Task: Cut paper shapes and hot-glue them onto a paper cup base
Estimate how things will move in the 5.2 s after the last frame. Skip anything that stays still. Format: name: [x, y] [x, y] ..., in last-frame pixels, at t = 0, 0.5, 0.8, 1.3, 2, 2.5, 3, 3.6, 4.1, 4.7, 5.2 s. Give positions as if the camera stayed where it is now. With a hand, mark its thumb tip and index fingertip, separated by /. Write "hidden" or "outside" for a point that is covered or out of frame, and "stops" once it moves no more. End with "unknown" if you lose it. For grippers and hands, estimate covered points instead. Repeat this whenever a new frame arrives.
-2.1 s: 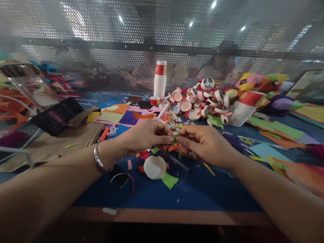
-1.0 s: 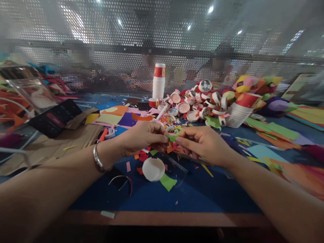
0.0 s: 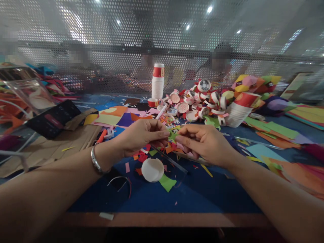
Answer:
left hand: [173, 134]/[166, 137] [171, 139]/[172, 138] [177, 140]/[173, 143] [175, 134]/[172, 142] [174, 136]/[171, 140] [175, 135]/[168, 141] [176, 136]/[174, 142] [175, 133]/[172, 139] [176, 135]/[171, 138] [173, 137]/[171, 135] [175, 135]/[171, 139]
right hand: [174, 138]/[178, 145] [173, 140]/[178, 145] [171, 144]/[176, 148] [176, 134]/[182, 145] [177, 135]/[181, 143] [179, 135]/[181, 143] [178, 135]/[180, 142] [176, 138]/[176, 137] [175, 138]/[176, 138] [178, 135]/[180, 139] [176, 136]/[179, 140]

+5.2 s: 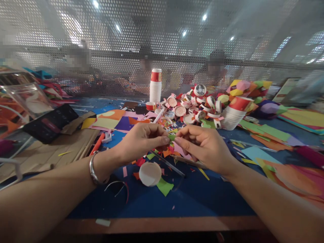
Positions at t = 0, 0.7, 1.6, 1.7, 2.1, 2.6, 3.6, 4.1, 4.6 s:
small green paper piece: [172, 138] [173, 137] [173, 136] [173, 134] [157, 123] [158, 125] [156, 125] [160, 128] [162, 131]
small dark scissors: hidden hidden hidden hidden [201, 154] [197, 148] [184, 124] [178, 128] [175, 131]
left hand: [172, 139]/[168, 143] [175, 143]/[169, 140] [175, 141]/[170, 139] [173, 137]/[168, 137] [159, 126]/[154, 127] [158, 128]/[155, 128] [156, 127]/[154, 126] [160, 131]/[157, 129] [163, 133]/[160, 130]
right hand: [173, 140]/[177, 143] [171, 145]/[174, 144] [173, 143]/[175, 144] [173, 143]/[175, 144] [191, 137]/[194, 141] [197, 151]/[197, 153] [183, 128]/[185, 134] [181, 127]/[176, 145] [177, 130]/[177, 148]

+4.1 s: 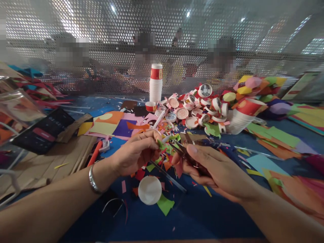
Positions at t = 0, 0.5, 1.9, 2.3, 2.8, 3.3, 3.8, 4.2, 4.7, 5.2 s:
small green paper piece: [161, 144] [163, 147] [163, 148] [163, 147] [162, 146] [163, 147] [163, 148] [167, 151] [172, 150] [170, 146]
small dark scissors: [182, 151] [179, 155] [178, 156] [177, 155] [177, 154] [177, 154] [177, 154] [182, 150] [186, 152] [185, 149]
left hand: [161, 149]/[158, 145] [164, 150]/[161, 146] [164, 149]/[161, 146] [164, 148]/[161, 144] [164, 148]/[161, 145] [164, 149]/[160, 147] [164, 150]/[158, 147] [165, 155]/[164, 154] [174, 158]/[169, 160] [167, 147]/[164, 148]
right hand: [186, 146]/[179, 165] [180, 150]/[180, 170] [180, 150]/[180, 169] [179, 150]/[180, 169] [179, 150]/[194, 170] [179, 150]/[189, 170] [179, 150]/[184, 169] [176, 157]/[175, 159] [173, 156]/[175, 156] [174, 154]/[175, 158]

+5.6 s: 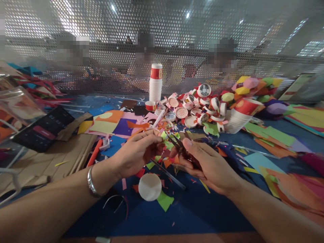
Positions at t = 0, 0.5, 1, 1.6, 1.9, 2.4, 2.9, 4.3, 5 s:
small dark scissors: [181, 148] [180, 147] [180, 147] [180, 147] [180, 147] [181, 147] [185, 142] [184, 141] [179, 148]
left hand: [164, 138]/[163, 138] [164, 138]/[162, 139] [165, 139]/[163, 139] [166, 139]/[164, 139] [165, 138]/[162, 140] [165, 138]/[162, 140] [171, 149]/[168, 151] [166, 142]/[164, 143] [164, 141]/[159, 141]
right hand: [182, 140]/[176, 160] [180, 142]/[175, 161] [181, 141]/[174, 160] [180, 141]/[175, 160] [180, 141]/[175, 159] [181, 141]/[175, 160] [177, 147]/[177, 153] [175, 147]/[176, 153] [180, 143]/[175, 162]

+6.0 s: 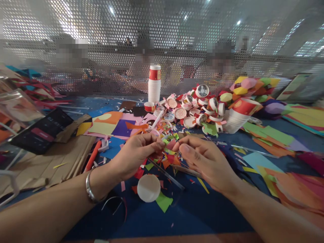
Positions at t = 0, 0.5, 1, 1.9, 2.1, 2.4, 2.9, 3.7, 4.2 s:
small green paper piece: [166, 144] [169, 147] [170, 149] [176, 157] [186, 183] [182, 168] [177, 152] [172, 148] [174, 149]
small dark scissors: [182, 144] [184, 148] [184, 150] [177, 144] [178, 146] [182, 143] [188, 134] [182, 143] [184, 143]
left hand: [167, 143]/[163, 147] [171, 148]/[168, 153] [172, 148]/[169, 155] [177, 156]/[175, 161] [187, 182]/[181, 184] [188, 188]/[185, 191] [170, 161]/[170, 167] [174, 151]/[170, 152] [176, 157]/[172, 154]
right hand: [179, 146]/[177, 154] [172, 153]/[172, 149] [172, 154]/[172, 152] [170, 158]/[174, 161] [172, 157]/[175, 160] [176, 151]/[172, 153] [184, 142]/[179, 145] [173, 150]/[174, 151] [174, 149]/[177, 153]

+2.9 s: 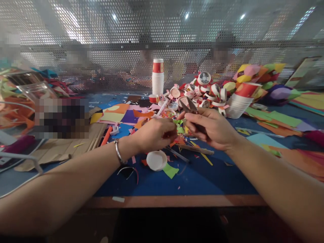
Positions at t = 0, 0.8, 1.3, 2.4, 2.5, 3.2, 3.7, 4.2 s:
small green paper piece: [180, 129] [175, 123] stops
small dark scissors: [189, 108] [184, 117] [185, 116] [181, 117] [181, 117] [185, 112] stops
left hand: [174, 137]/[174, 142] [177, 126]/[174, 129] [179, 128]/[176, 129] [175, 123]/[170, 127] [175, 123]/[169, 127] [175, 123]/[172, 126] stops
right hand: [185, 115]/[181, 119] [176, 122]/[177, 126] [177, 121]/[180, 127] [175, 123]/[173, 126] [175, 123]/[173, 126] [178, 121]/[177, 124] stops

